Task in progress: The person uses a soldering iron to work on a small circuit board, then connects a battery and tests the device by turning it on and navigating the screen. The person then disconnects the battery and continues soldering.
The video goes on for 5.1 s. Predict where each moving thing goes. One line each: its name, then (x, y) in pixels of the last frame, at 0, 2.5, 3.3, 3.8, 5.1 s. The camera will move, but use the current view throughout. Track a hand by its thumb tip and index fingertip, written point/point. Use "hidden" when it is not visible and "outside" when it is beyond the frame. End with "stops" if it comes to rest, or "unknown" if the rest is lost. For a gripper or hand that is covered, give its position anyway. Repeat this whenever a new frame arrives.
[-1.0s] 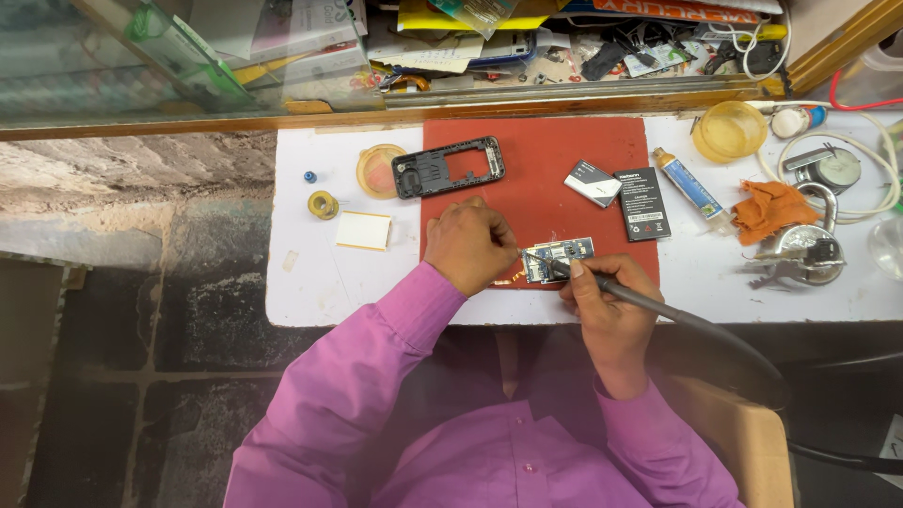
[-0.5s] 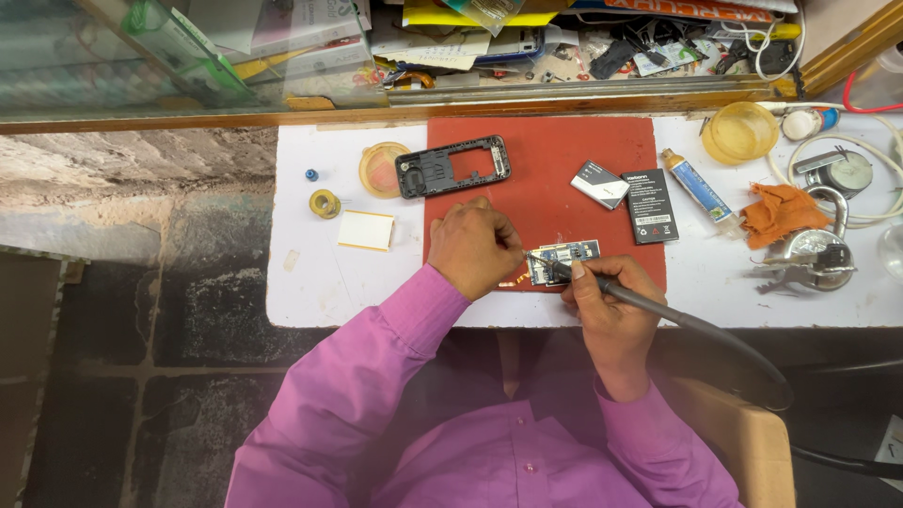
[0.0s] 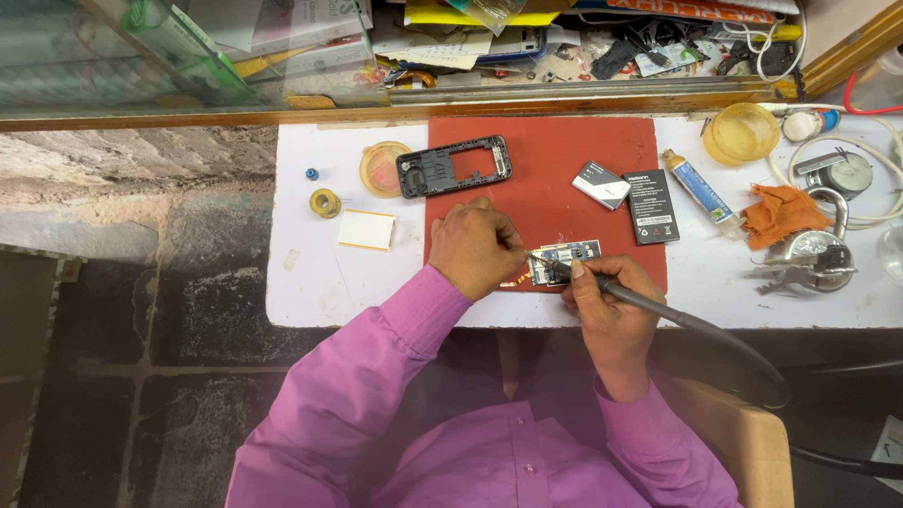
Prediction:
soldering iron with black cord: (591, 278) outside hidden hidden hidden
phone circuit board with screen: (566, 261) (566, 261) (566, 273) (575, 267) (608, 175)
left hand: (515, 252)/(509, 255) (491, 233)/(488, 228) (525, 282)/(513, 245) (551, 297)/(546, 252) (579, 162)/(585, 140)
right hand: (576, 266)/(581, 273) outside unknown

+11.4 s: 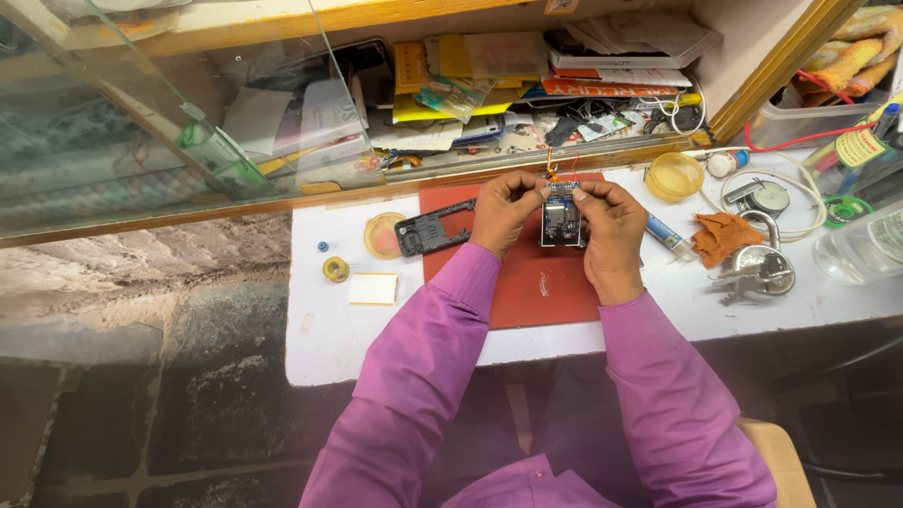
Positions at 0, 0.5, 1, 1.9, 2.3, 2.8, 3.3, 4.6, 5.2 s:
phone circuit board with screen: (562, 214) (564, 215) (562, 215) (537, 264) (539, 306) (526, 301) (512, 269) (515, 269) (518, 263)
small black and white phone battery: hidden hidden hidden (564, 244) (564, 244) (564, 244) (553, 239) (524, 278) (507, 288)
left hand: (546, 191)/(548, 186) (548, 192)/(550, 187) (551, 194)/(549, 189) (519, 243)/(519, 242) (509, 298)/(527, 315) (510, 286)/(526, 280) (487, 261)/(503, 233) (501, 267)/(518, 240) (495, 266)/(513, 237)
right hand: (579, 193)/(581, 188) (582, 192)/(584, 187) (583, 192)/(581, 188) (547, 284)/(548, 266) (560, 324)/(553, 313) (550, 339)/(547, 325) (561, 252)/(556, 217) (540, 272)/(527, 248) (530, 300)/(524, 281)

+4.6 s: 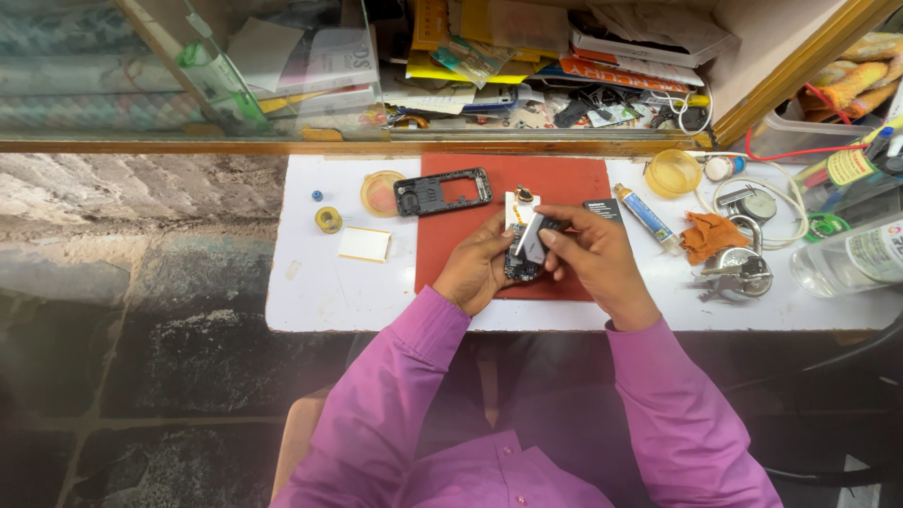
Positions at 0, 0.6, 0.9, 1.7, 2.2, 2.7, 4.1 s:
phone circuit board with screen: (521, 236) (523, 231) (524, 232) (523, 233) (524, 237) (551, 218) (523, 218)
left hand: (508, 231)/(526, 209) (501, 230)/(520, 206) (501, 230)/(522, 207) (505, 227)/(526, 208) (498, 211)/(536, 216) (520, 220)/(540, 243) (526, 237)/(527, 231)
right hand: (549, 238)/(537, 213) (537, 262)/(533, 243) (538, 277)/(535, 253) (530, 276)/(532, 249) (537, 271)/(545, 246) (599, 230)/(580, 215) (556, 245)/(546, 231)

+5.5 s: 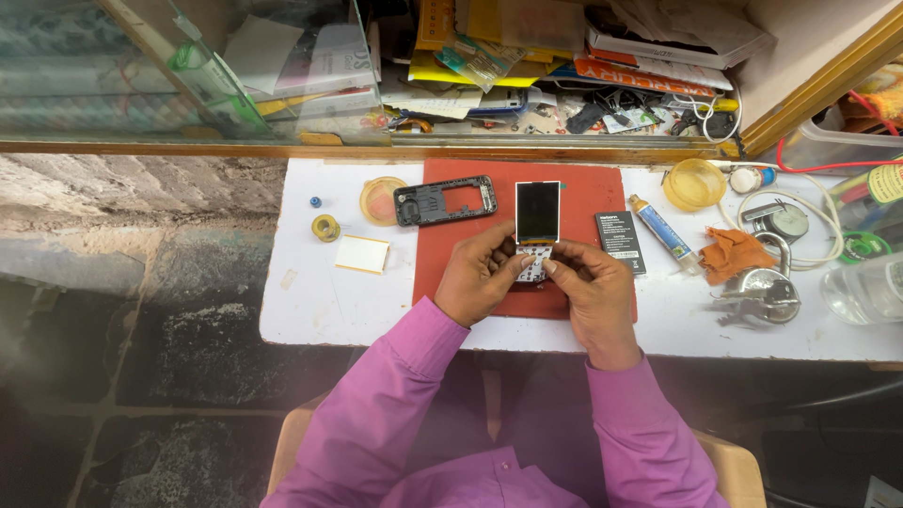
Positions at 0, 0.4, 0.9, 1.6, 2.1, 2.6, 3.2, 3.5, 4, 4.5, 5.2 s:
phone circuit board with screen: (536, 234) (539, 234) (537, 238) (536, 240) (531, 237) (534, 237) (540, 239) (542, 239) (536, 235) (538, 233) (544, 210)
left hand: (531, 260)/(530, 224) (531, 260)/(530, 224) (530, 261)/(530, 228) (529, 266)/(532, 232) (529, 263)/(529, 229) (529, 261)/(530, 231) (535, 268)/(535, 230) (538, 278)/(533, 225) (534, 275)/(530, 224) (538, 273)/(536, 223) (543, 248)/(538, 202)
right hand: (549, 266)/(549, 244) (549, 267)/(551, 245) (548, 267)/(550, 248) (549, 270)/(550, 250) (552, 270)/(551, 246) (548, 265)/(545, 245) (545, 262)/(544, 247) (545, 260)/(544, 249) (547, 263)/(544, 245) (583, 263)/(574, 240) (587, 267)/(586, 240)

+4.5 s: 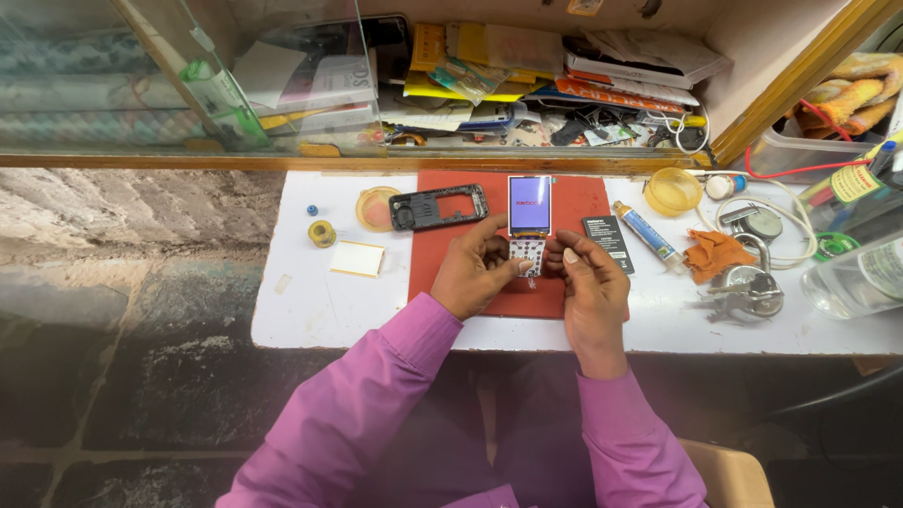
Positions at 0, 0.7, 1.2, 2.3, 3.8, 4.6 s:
phone circuit board with screen: (528, 227) (532, 207) stops
left hand: (529, 265)/(525, 219) (533, 243)/(526, 201) stops
right hand: (570, 255)/(561, 234) (575, 259)/(573, 235) (568, 257)/(563, 235) (564, 256)/(560, 237) (552, 243)/(544, 223) (552, 244)/(544, 223)

